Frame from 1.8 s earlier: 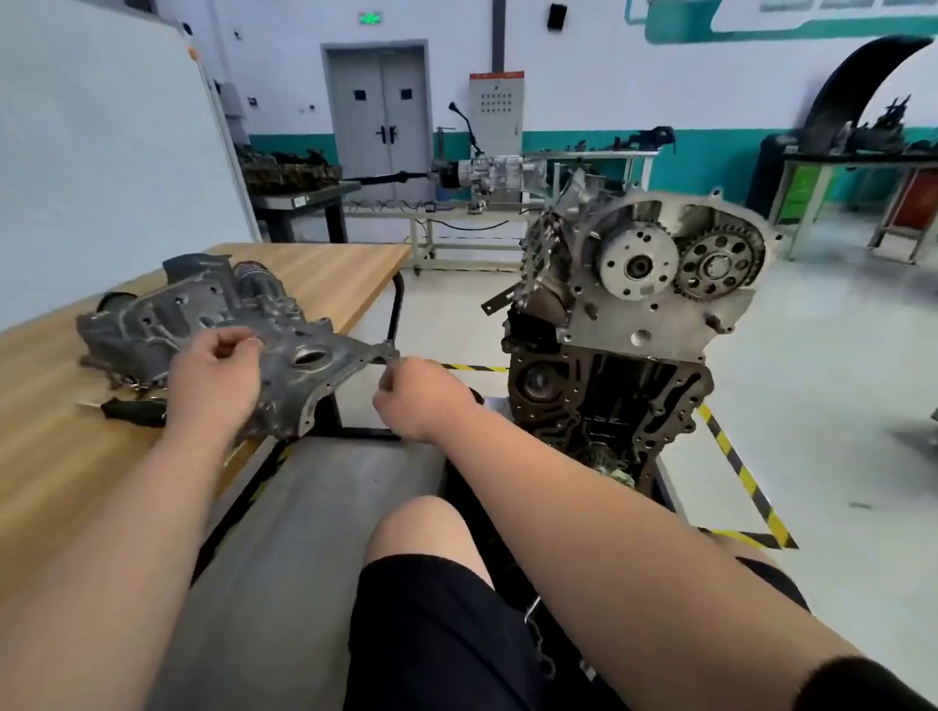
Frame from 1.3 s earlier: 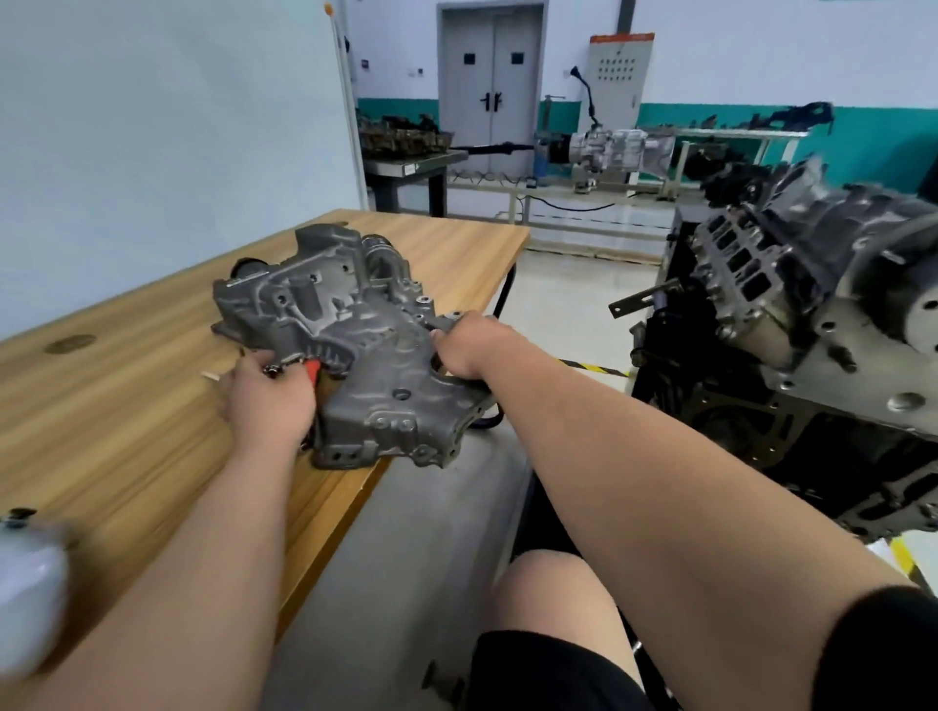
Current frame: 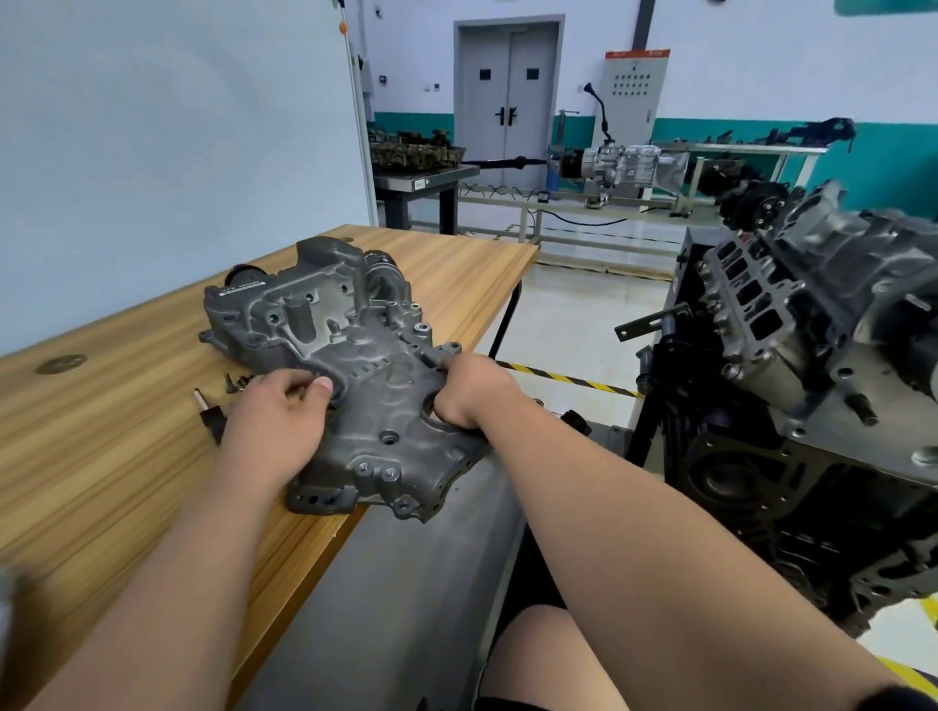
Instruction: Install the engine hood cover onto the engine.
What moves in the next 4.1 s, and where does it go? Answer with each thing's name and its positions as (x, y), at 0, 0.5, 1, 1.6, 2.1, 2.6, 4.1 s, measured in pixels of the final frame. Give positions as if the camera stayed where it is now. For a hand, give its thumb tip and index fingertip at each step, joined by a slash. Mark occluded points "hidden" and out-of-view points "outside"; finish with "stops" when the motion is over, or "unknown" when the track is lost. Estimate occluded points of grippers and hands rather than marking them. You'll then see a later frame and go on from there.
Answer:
gray metal engine cover: (349, 374) (389, 387) (404, 385) (400, 371) (403, 373) (402, 372) (425, 385)
left hand: (323, 375)/(313, 373) (395, 403)/(383, 385) (334, 382)/(365, 384) (337, 409)/(341, 406) (268, 373)/(255, 383) (268, 386)/(253, 395) (366, 257)/(323, 284)
right hand: (450, 398)/(440, 387) (480, 418)/(475, 389) (491, 418)/(495, 394) (486, 400)/(492, 367) (486, 402)/(495, 356) (484, 408)/(496, 357) (485, 437)/(496, 407)

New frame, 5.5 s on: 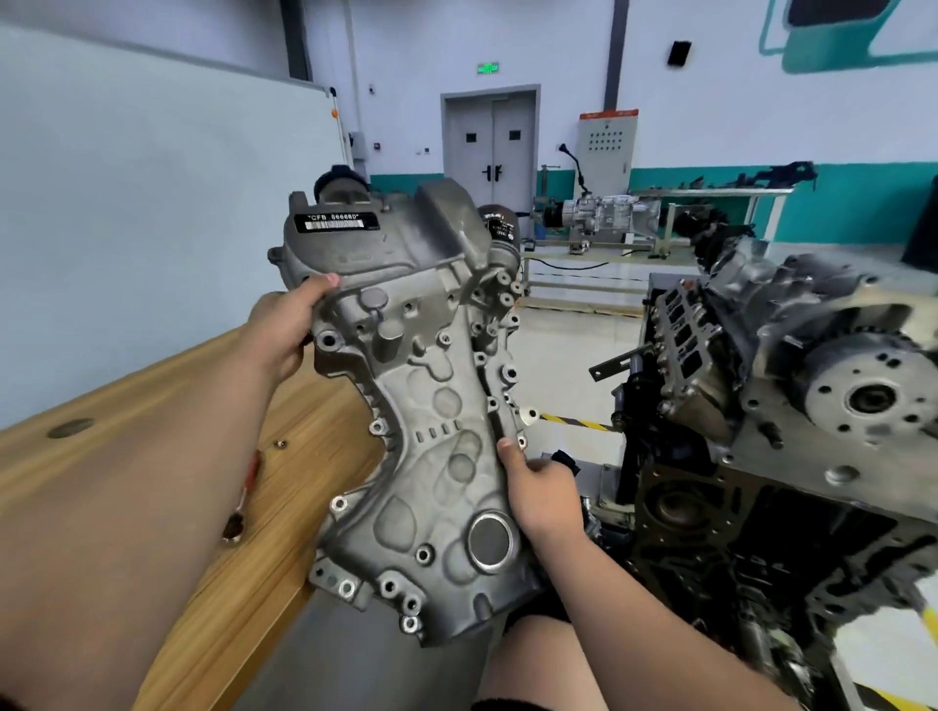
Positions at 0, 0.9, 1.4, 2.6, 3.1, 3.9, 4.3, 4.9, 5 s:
gray metal engine cover: (422, 399) outside (937, 698) (855, 597) (921, 597) outside (917, 550) (897, 576) (891, 576)
left hand: (340, 282)/(335, 289) outside/(803, 121) outside/(853, 468) (790, 370)/(738, 391) (859, 405)/(778, 404) (934, 318)/(838, 317) (885, 381)/(797, 371) (830, 418)/(757, 403) (834, 419)/(757, 401)
right hand: (504, 439)/(514, 493) outside outside outside outside outside outside outside outside

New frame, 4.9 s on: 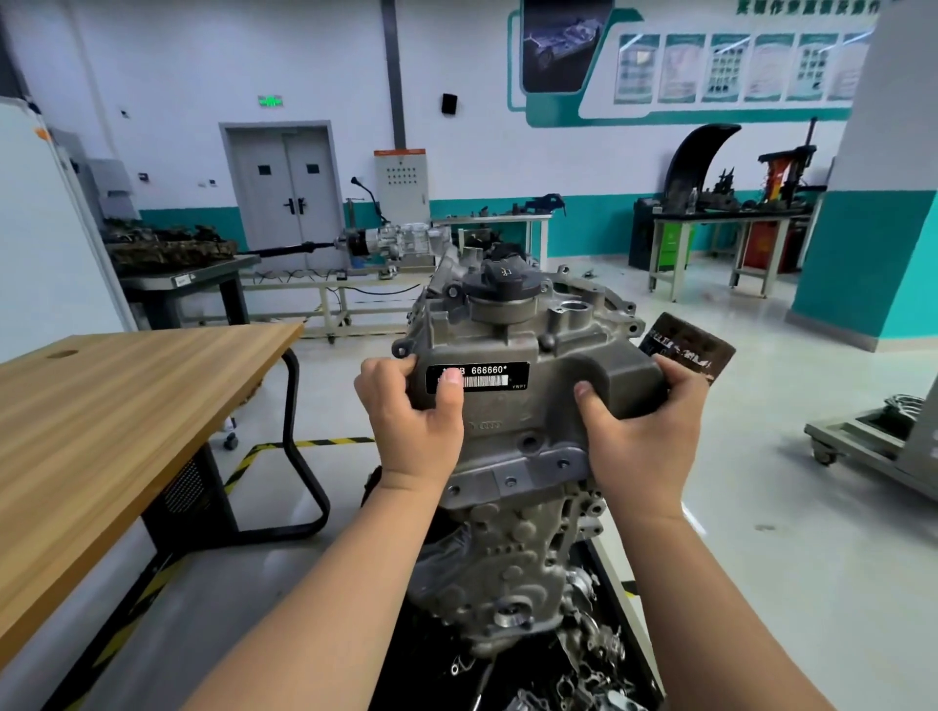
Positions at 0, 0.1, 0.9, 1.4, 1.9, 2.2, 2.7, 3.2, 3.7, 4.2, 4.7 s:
gray metal engine cover: (513, 469) (513, 471) (500, 470) (513, 466) (524, 460) (525, 463) (523, 436) (527, 431) (523, 427) (525, 427) (526, 435)
left hand: (449, 365)/(421, 368) (452, 366)/(421, 366) (410, 466)/(454, 513) (420, 462)/(464, 496) (432, 456)/(478, 478) (423, 455)/(468, 479) (426, 439)/(459, 464) (440, 420)/(476, 462) (506, 506)/(497, 560) (526, 515)/(530, 552) (454, 558)/(511, 603)
right hand: (581, 384)/(643, 362) (580, 381)/(640, 361) (559, 369)/(621, 346) (574, 399)/(635, 349) (605, 409)/(662, 364) (607, 423)/(667, 374) (593, 393)/(644, 351) (600, 368)/(651, 342) (585, 366)/(639, 341) (586, 381)/(656, 335) (605, 381)/(662, 342)

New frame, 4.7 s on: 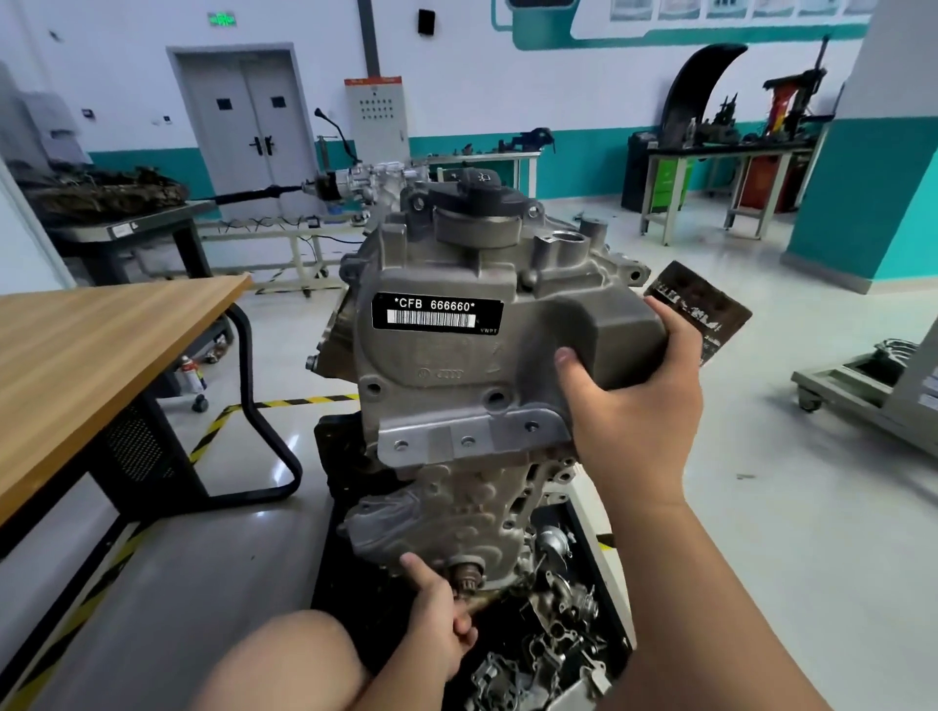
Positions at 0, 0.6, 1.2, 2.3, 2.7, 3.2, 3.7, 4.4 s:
left hand: (402, 544)/(467, 588) (404, 540)/(449, 595) (438, 530)/(444, 582) (434, 527)/(449, 584) (434, 527)/(438, 578) (422, 510)/(436, 569) (366, 343)/(308, 318) (444, 260)/(351, 207)
right hand: (563, 349)/(639, 296) (557, 342)/(630, 288) (568, 351)/(638, 291) (521, 565)/(506, 563) (507, 568)/(512, 556) (497, 558)/(502, 547) (491, 550)/(487, 544) (498, 556)/(493, 547)

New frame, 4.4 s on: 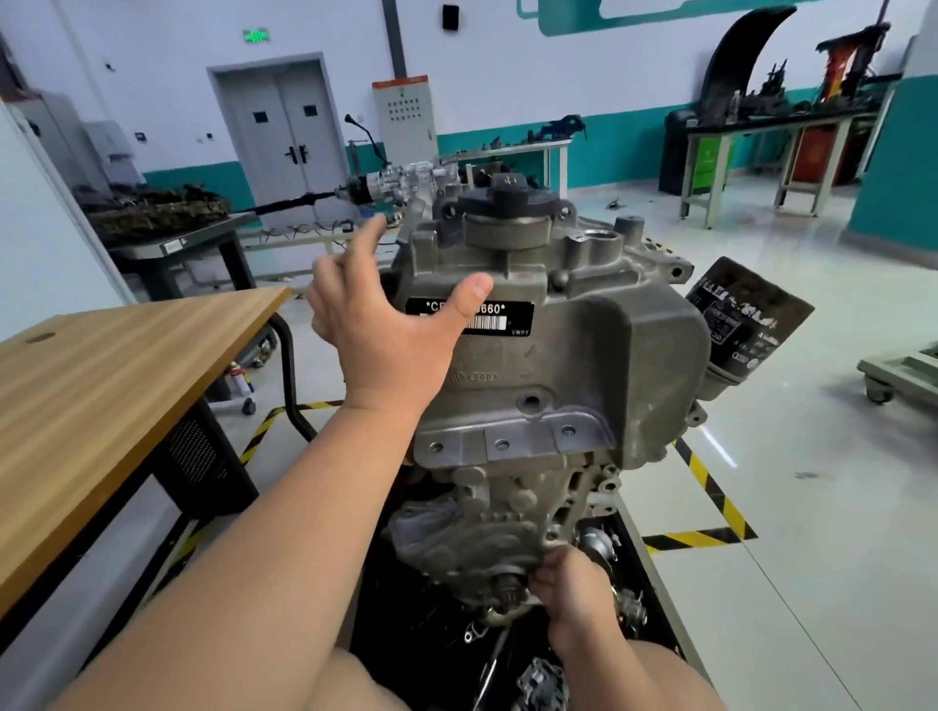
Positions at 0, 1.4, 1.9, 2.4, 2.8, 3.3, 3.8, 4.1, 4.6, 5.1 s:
gray metal engine cover: (513, 408) (495, 404) (505, 410) (530, 396) (528, 399) (523, 391) (521, 388) (525, 377) (519, 389) (518, 390)
left hand: (479, 274)/(382, 221) (367, 398)/(369, 424) unknown
right hand: (542, 569)/(537, 560) (548, 569)/(535, 557) (531, 584)/(520, 564) (583, 529)/(559, 528) (600, 374)/(719, 290) (605, 319)/(653, 288) (607, 308)/(641, 281) (633, 429)/(676, 365) (534, 549)/(524, 552) (595, 341)/(678, 280)

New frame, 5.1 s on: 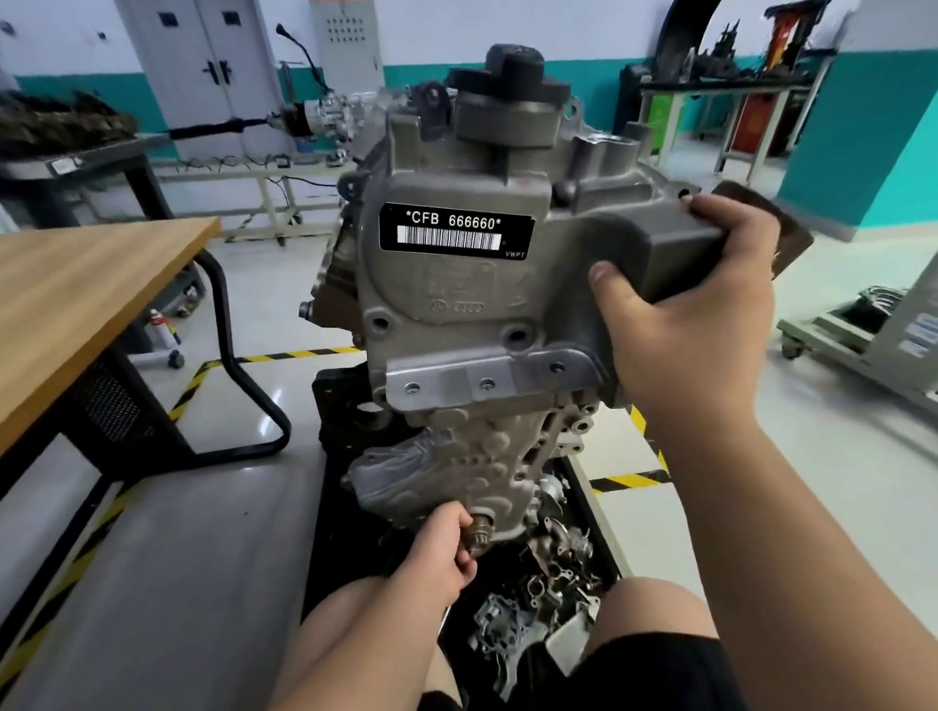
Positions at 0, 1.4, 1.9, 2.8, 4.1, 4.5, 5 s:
left hand: (470, 526)/(470, 526) (474, 519)/(470, 525) (476, 522)/(474, 523) (476, 524)/(490, 532) (473, 530)/(466, 532) (470, 534)/(467, 535) (470, 530)/(459, 531)
right hand: (596, 266)/(687, 201) (601, 244)/(662, 190) (615, 225)/(661, 197) (471, 558)/(462, 532) (468, 550)/(464, 536) (467, 551)/(462, 540) (467, 564)/(467, 549)

